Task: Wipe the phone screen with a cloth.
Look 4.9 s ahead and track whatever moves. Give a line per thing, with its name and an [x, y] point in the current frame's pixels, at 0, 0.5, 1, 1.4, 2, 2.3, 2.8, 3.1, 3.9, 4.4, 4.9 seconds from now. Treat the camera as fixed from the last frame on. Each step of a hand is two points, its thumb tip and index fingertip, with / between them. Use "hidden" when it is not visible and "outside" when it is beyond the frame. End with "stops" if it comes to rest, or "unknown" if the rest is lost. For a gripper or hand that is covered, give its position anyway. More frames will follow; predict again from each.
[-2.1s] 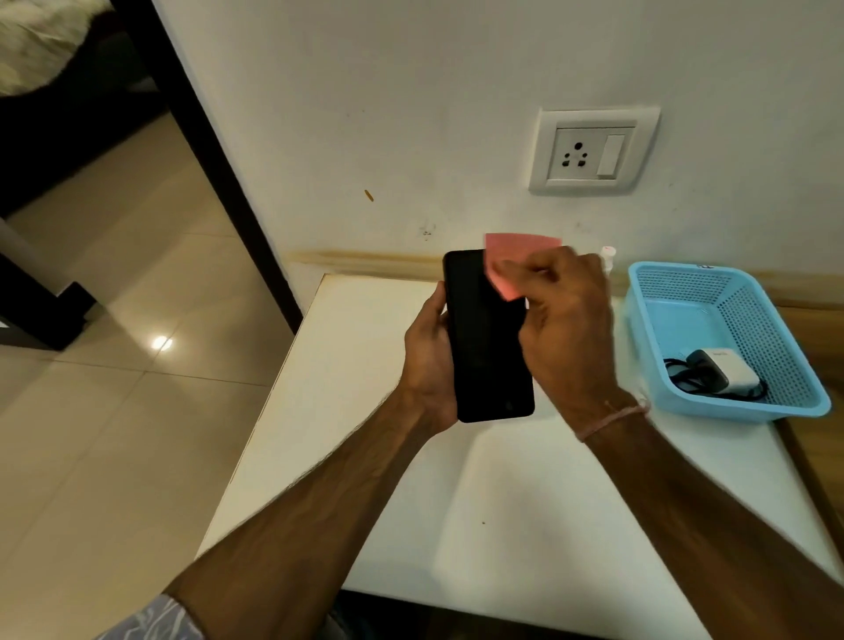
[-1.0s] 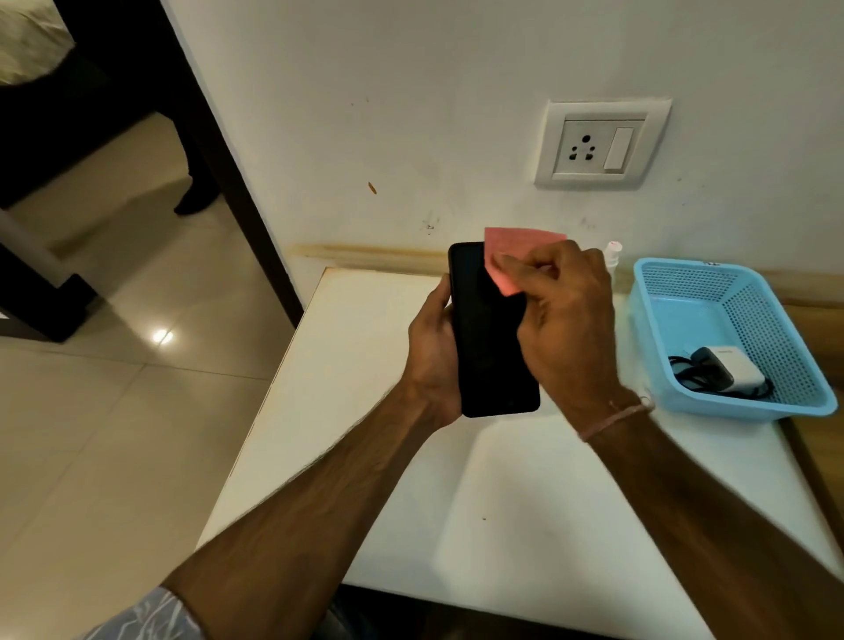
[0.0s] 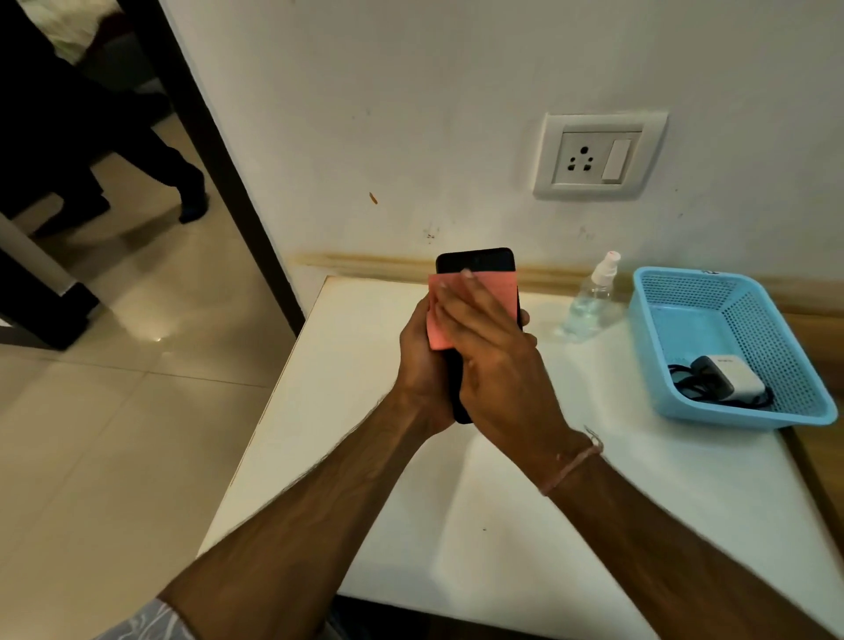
black smartphone: [483, 335] [488, 337] [465, 329] [466, 332] [468, 336] [468, 337] [469, 332] [480, 344] [474, 336] stops
pink cleaning cloth: [472, 310] [482, 318] [460, 319] [470, 312] [462, 322] [461, 319] [483, 383] [491, 269] [484, 372] [476, 388] [503, 401]
left hand: [452, 290]/[505, 301] [452, 288]/[506, 301] [430, 278]/[488, 294] [433, 280]/[488, 297] [435, 289]/[488, 296] [434, 289]/[488, 295] [433, 283]/[499, 304] [449, 289]/[501, 304] [428, 294]/[506, 309] [426, 300]/[500, 314] [427, 304]/[500, 314]
right hand: [568, 422]/[577, 395] [476, 354]/[448, 308] [483, 347]/[433, 308] [496, 330]/[447, 286] [481, 351]/[434, 300] [473, 353]/[429, 310] [499, 430]/[451, 378] [489, 306]/[458, 249] [469, 416]/[451, 359] [466, 439]/[447, 385] [503, 437]/[474, 388]

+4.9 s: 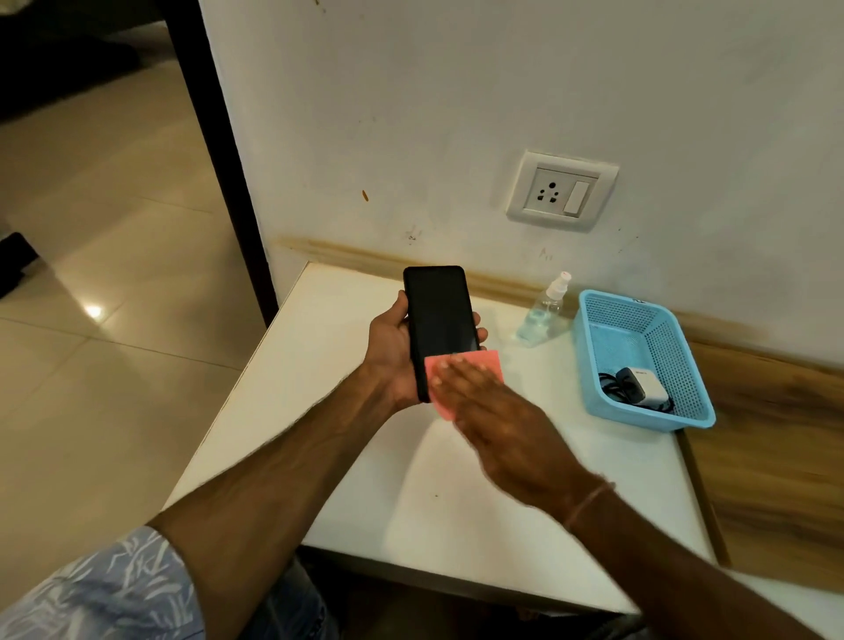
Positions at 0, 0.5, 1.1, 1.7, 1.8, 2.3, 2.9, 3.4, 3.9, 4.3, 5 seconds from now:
pink cleaning cloth: [466, 383] [482, 353] [453, 391] [449, 278] [447, 276] [447, 278] [450, 284] [448, 369] [470, 310] [490, 343] [446, 395]
left hand: [407, 296]/[469, 312] [416, 297]/[476, 318] [406, 294]/[467, 310] [422, 289]/[470, 297] [419, 289]/[468, 296] [420, 287]/[469, 297] [426, 288]/[471, 301] [405, 288]/[467, 307] [420, 297]/[478, 316] stops
right hand: [462, 413]/[442, 369] [457, 380]/[454, 337] [436, 419]/[424, 372] [427, 297]/[420, 260] [424, 294]/[420, 257] [424, 296]/[419, 258] [428, 302]/[423, 263] [427, 402]/[420, 355] [445, 344]/[440, 303] [478, 366]/[464, 327] [450, 412]/[432, 408]

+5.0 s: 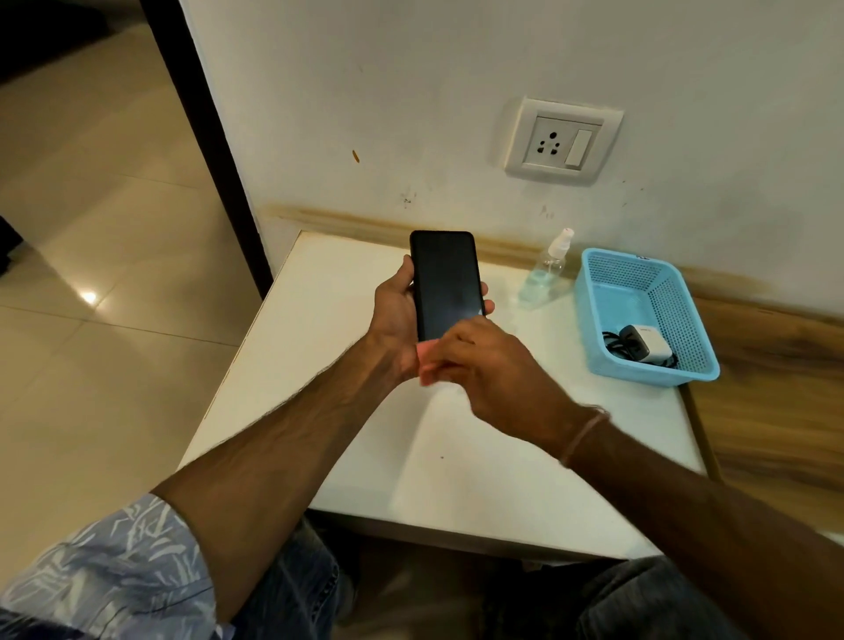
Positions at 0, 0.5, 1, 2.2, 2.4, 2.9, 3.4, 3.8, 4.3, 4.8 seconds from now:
black smartphone: [448, 301] [449, 297] [436, 287] [458, 291] [455, 291] [450, 287] [450, 293] [456, 295] [451, 287] [455, 287]
pink cleaning cloth: [448, 359] [455, 349] [499, 331] [481, 259] [471, 217] [480, 344] [454, 341] [480, 244] [493, 351] [485, 310]
left hand: [414, 262]/[473, 282] [413, 257]/[475, 276] [397, 252]/[466, 263] [422, 249]/[481, 261] [418, 248]/[472, 253] [409, 250]/[477, 269] [416, 251]/[474, 275] [417, 251]/[477, 259] [413, 241]/[485, 264] [415, 241]/[478, 259]
right hand: [453, 376]/[435, 372] [463, 348]/[452, 340] [496, 330]/[494, 327] [476, 290]/[462, 241] [457, 241]/[457, 197] [467, 362]/[460, 315] [443, 382]/[429, 334] [465, 269]/[472, 224] [478, 380]/[481, 336] [471, 341]/[482, 299]

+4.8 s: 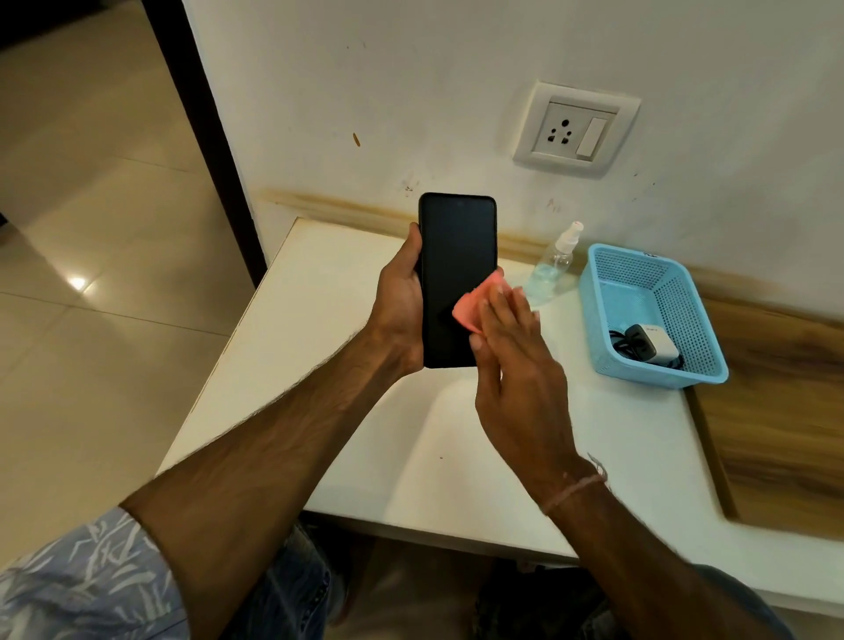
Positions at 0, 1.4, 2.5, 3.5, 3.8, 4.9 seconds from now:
pink cleaning cloth: [491, 305] [470, 236] [467, 219] [461, 227] [460, 232] [466, 272]
left hand: [418, 230]/[484, 251] [435, 233]/[487, 252] [438, 231]/[492, 251] [436, 232]/[487, 236] [434, 236]/[482, 236] [417, 233]/[475, 250]
right hand: [475, 337]/[488, 293] [457, 262]/[450, 216] [442, 259]/[452, 199] [421, 248]/[427, 185] [414, 240]/[439, 186] [415, 312]/[441, 245]

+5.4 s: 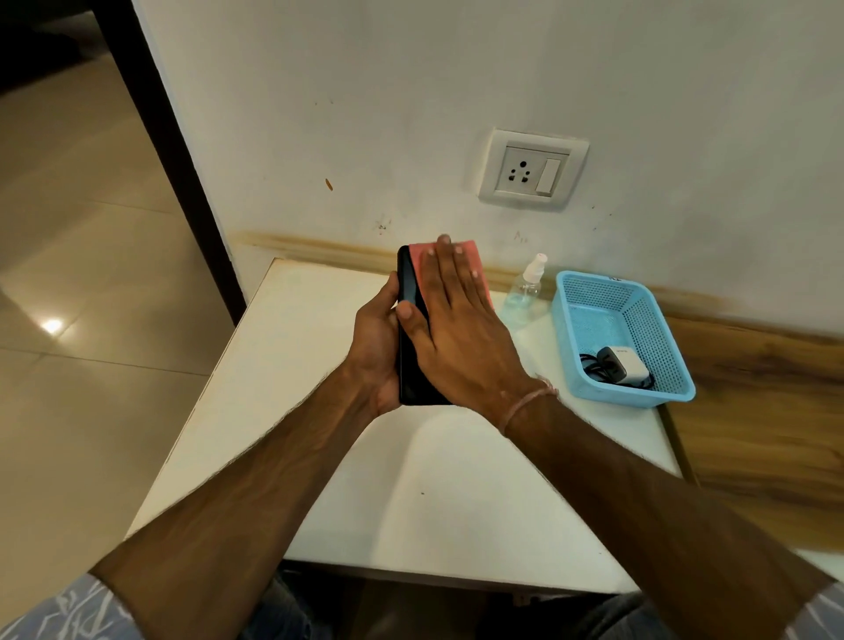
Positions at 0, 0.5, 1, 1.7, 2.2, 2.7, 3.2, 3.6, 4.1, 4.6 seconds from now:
pink cleaning cloth: [451, 281] [433, 339] [442, 307] [427, 333] [441, 323] [464, 331] [469, 344] [438, 383] [432, 374] [429, 371]
left hand: [403, 274]/[455, 288] [388, 270]/[451, 295] [389, 273]/[449, 289] [398, 273]/[464, 307] [400, 269]/[463, 297] [410, 269]/[469, 300] [407, 272]/[469, 301] [404, 277]/[465, 306] [407, 281]/[468, 312] [399, 277]/[460, 307]
right hand: [407, 305]/[431, 249] [388, 392]/[405, 323] [419, 332]/[418, 283] [425, 378]/[404, 334] [435, 360]/[424, 315] [455, 365]/[446, 324] [469, 379]/[457, 340] [436, 430]/[417, 387] [423, 425]/[410, 377] [414, 421]/[404, 369]

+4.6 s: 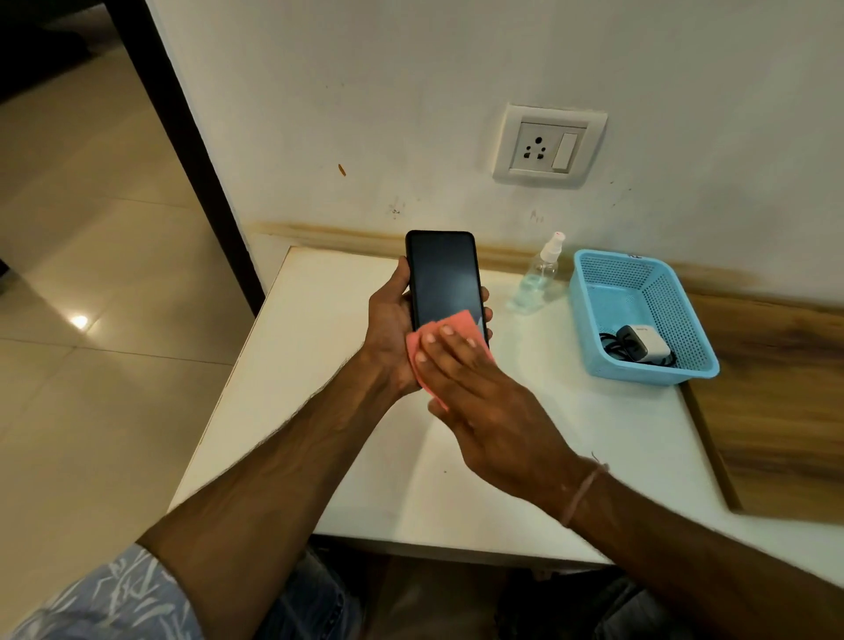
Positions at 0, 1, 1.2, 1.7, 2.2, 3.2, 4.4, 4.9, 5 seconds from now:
black smartphone: [447, 307] [456, 312] [443, 308] [459, 313] [465, 320] [466, 324] [461, 318] stops
pink cleaning cloth: [450, 352] [472, 293] [448, 372] [451, 236] [470, 257] [453, 253] [447, 247] [441, 248] [470, 221]
left hand: [416, 260]/[479, 288] [426, 261]/[488, 286] [414, 258]/[478, 285] [430, 262]/[483, 276] [437, 274]/[486, 286] [443, 268]/[489, 288] [441, 260]/[484, 282] stops
right hand: [436, 401]/[425, 351] [454, 322]/[455, 274] [441, 422]/[428, 373] [432, 266]/[433, 215] [448, 284]/[447, 242] [459, 261]/[448, 252] [454, 253]/[442, 249] [458, 246]/[450, 243] [467, 237]/[458, 235]

